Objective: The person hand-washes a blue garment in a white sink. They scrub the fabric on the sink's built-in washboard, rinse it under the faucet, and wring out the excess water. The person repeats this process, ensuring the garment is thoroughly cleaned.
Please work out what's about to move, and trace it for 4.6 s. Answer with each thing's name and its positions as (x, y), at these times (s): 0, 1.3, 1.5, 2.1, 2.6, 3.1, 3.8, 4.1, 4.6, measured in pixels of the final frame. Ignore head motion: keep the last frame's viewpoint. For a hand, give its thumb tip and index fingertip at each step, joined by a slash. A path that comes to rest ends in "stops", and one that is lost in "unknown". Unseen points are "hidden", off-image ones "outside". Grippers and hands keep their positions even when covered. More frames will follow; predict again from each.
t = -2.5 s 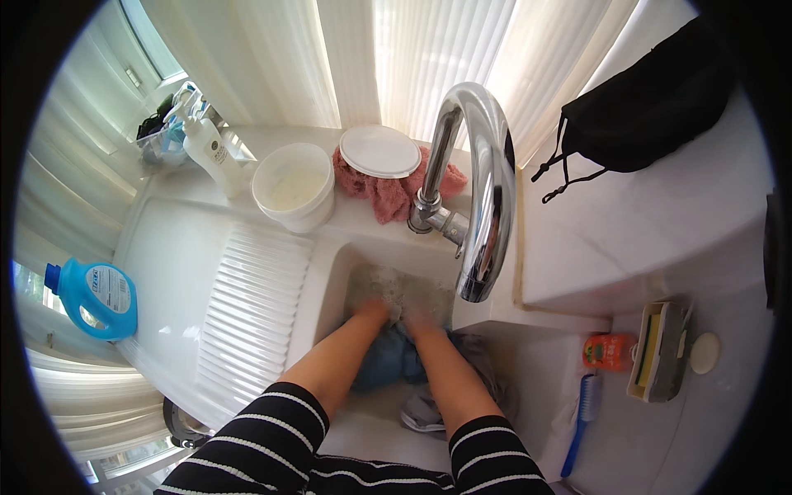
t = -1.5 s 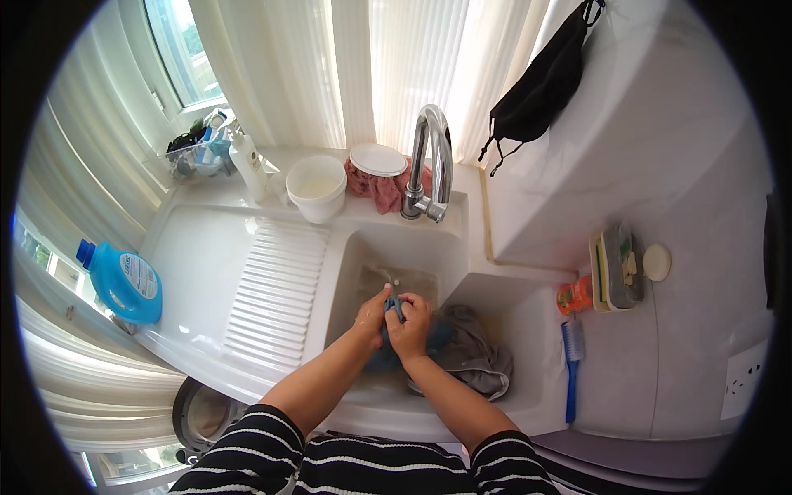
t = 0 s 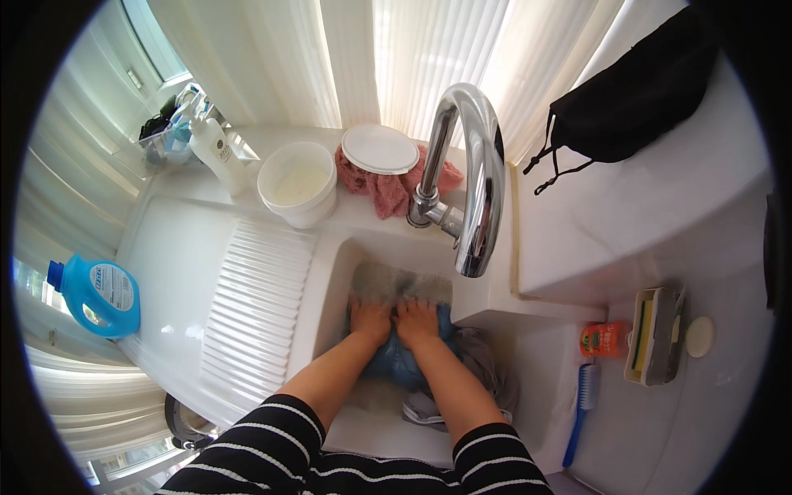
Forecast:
blue garment: (395, 351) (388, 353) (387, 359) (382, 340) (380, 362) (386, 348) (376, 343) (381, 347) (388, 351)
left hand: (389, 316)/(389, 294) (390, 314)/(395, 312) (372, 316)/(379, 319) (377, 353)/(372, 326) (385, 313)/(380, 292) (382, 290)/(363, 285) (371, 307)/(385, 313) (380, 302)/(390, 313) (383, 312)/(378, 289)
right hand: (394, 320)/(399, 298) (383, 332)/(395, 330) (367, 323)/(379, 316) (394, 323)/(381, 305) (388, 328)/(388, 301) (394, 321)/(412, 302) (353, 351)/(366, 348) (364, 345)/(376, 343) (389, 315)/(400, 290)

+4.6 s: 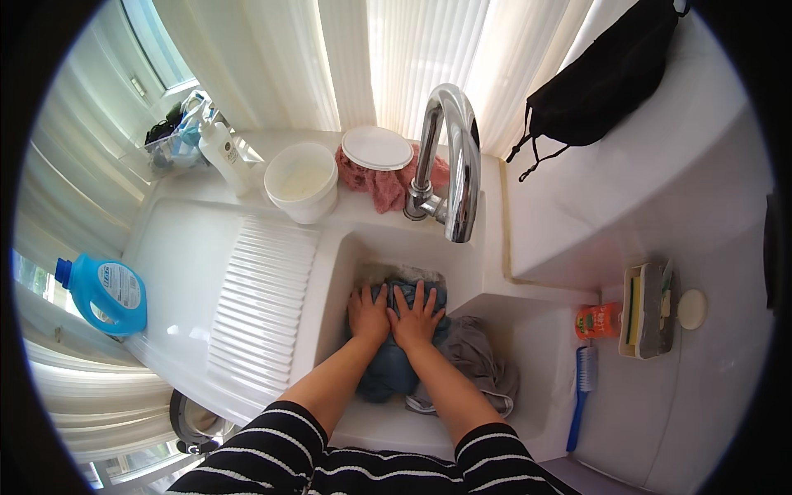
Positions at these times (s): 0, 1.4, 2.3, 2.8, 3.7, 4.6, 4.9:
blue garment: (391, 344) (394, 356) (392, 360) (386, 354) (382, 366) (394, 342) (388, 347)
left hand: (385, 307)/(380, 284) (389, 299)/(398, 308) (384, 314)/(383, 301) (386, 291)/(385, 291) (402, 327)/(408, 323) (388, 277)/(389, 284) (387, 286)/(397, 301)
right hand: (391, 309)/(401, 285) (400, 313)/(408, 322) (400, 312)/(405, 292) (385, 317)/(390, 302) (376, 329)/(383, 323) (394, 295)/(402, 292) (383, 319)/(394, 318)

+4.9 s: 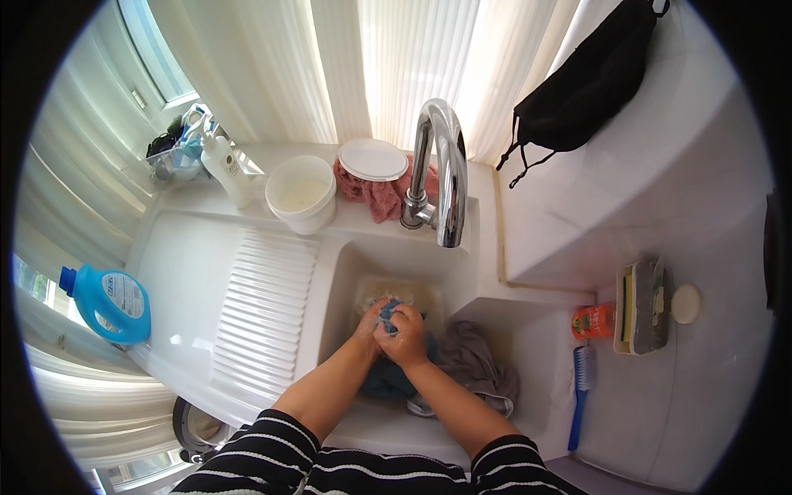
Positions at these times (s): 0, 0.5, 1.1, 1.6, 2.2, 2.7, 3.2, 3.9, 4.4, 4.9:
blue garment: (389, 353) (390, 361) (382, 365) (391, 363) (392, 356) (383, 330) (385, 361) (395, 323) (395, 344) (395, 333)
left hand: (386, 294)/(396, 308) (390, 312)/(403, 321) (377, 311)/(390, 320) (388, 316)/(386, 301) (392, 323)/(377, 308) (352, 297)/(400, 298) (380, 318)/(391, 327) (390, 319)/(391, 291) (393, 324)/(390, 303) (374, 314)/(367, 311)
right hand: (382, 325)/(393, 324) (389, 331)/(399, 334) (379, 330)/(386, 329) (392, 325)/(396, 300) (402, 328)/(409, 310) (360, 353)/(381, 325) (382, 338)/(393, 339) (393, 327)/(400, 301) (398, 334)/(399, 308) (415, 335)/(417, 323)

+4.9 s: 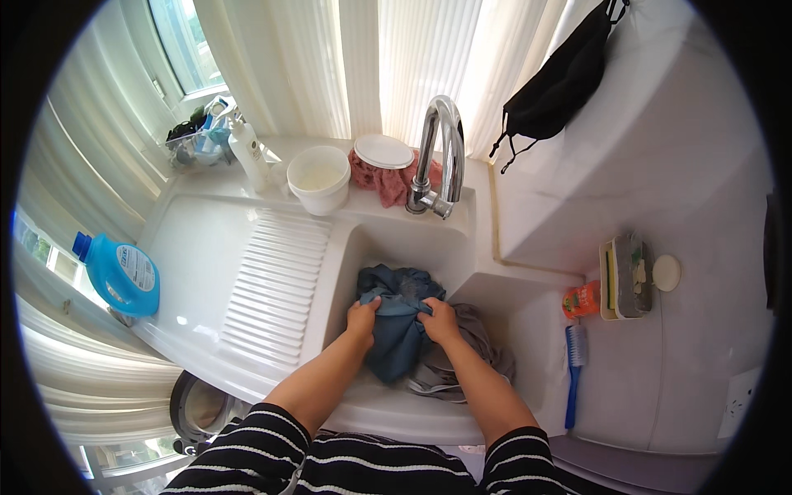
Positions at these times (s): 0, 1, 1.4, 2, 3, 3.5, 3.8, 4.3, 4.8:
left hand: (378, 297)/(371, 296) (380, 289)/(392, 299) (380, 289)/(396, 301) (383, 298)/(396, 301) (365, 269)/(360, 275) (375, 282)/(375, 284) (384, 304)/(389, 318) (377, 285)/(384, 286) (392, 290)/(402, 300)
right hand: (416, 318)/(418, 307) (380, 310)/(390, 309) (372, 307)/(385, 321) (378, 306)/(384, 310) (448, 291)/(449, 293) (425, 331)/(441, 310) (434, 325)/(434, 313) (390, 315)/(403, 299) (397, 300)/(405, 302)

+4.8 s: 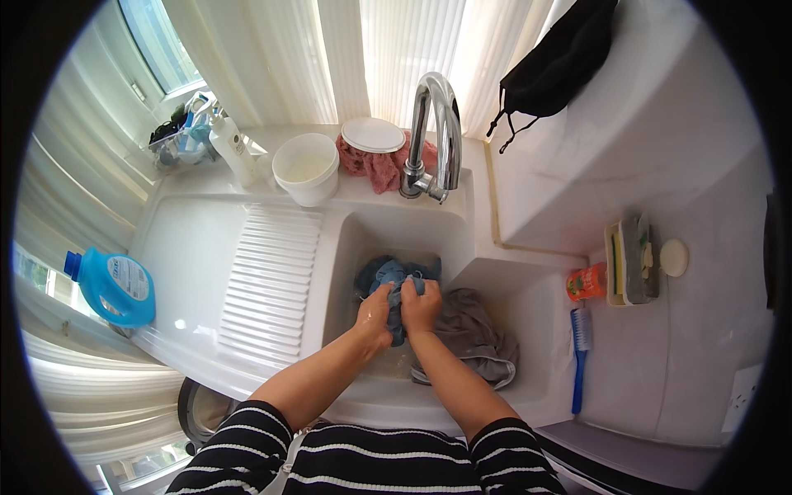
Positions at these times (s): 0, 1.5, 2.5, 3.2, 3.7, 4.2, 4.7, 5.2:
blue garment: (395, 292) (397, 295) (408, 310) (396, 295) (390, 310) (409, 308) (396, 327) (397, 325)
left hand: (389, 278)/(401, 287) (375, 297)/(377, 308) (360, 288)/(362, 285) (408, 307)/(393, 277) (399, 285)/(385, 276) (387, 281)/(394, 277) (370, 290)/(379, 300) (392, 299)/(397, 306)
right hand: (395, 288)/(403, 290) (419, 296)/(436, 286) (452, 321)/(444, 298) (400, 289)/(395, 269) (400, 287)/(411, 277) (421, 278)/(430, 277) (383, 306)/(391, 313) (406, 288)/(412, 298)

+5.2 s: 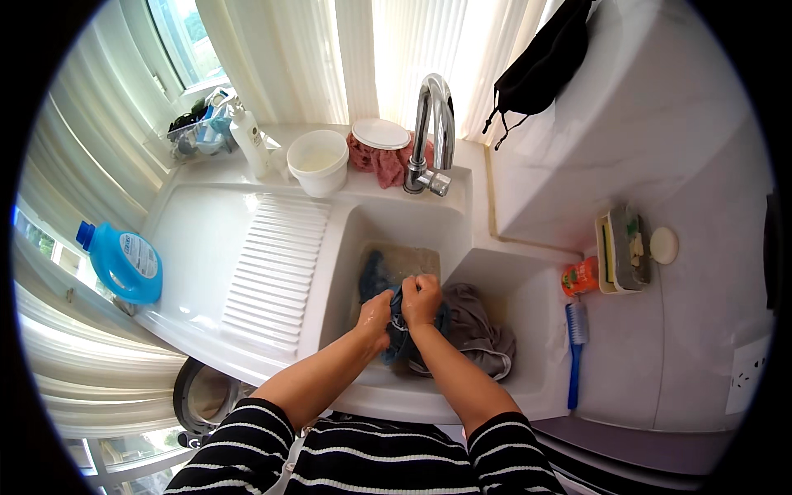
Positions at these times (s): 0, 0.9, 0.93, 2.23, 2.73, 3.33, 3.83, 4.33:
blue garment: (395, 316) (399, 307) (400, 308) (390, 305) (395, 304) (395, 311) (392, 299) (399, 317)
left hand: (391, 290)/(395, 297) (395, 282)/(398, 264) (395, 282)/(397, 265) (377, 271)/(383, 277) (375, 280)/(385, 277) (384, 281)/(391, 286) (382, 283)/(377, 260) (393, 287)/(391, 270)
right hand: (404, 280)/(410, 290) (404, 294)/(403, 271) (404, 294)/(404, 273) (389, 282)/(398, 282) (372, 293)/(380, 290) (383, 284)/(389, 295) (403, 274)/(407, 261) (400, 289)/(404, 273)

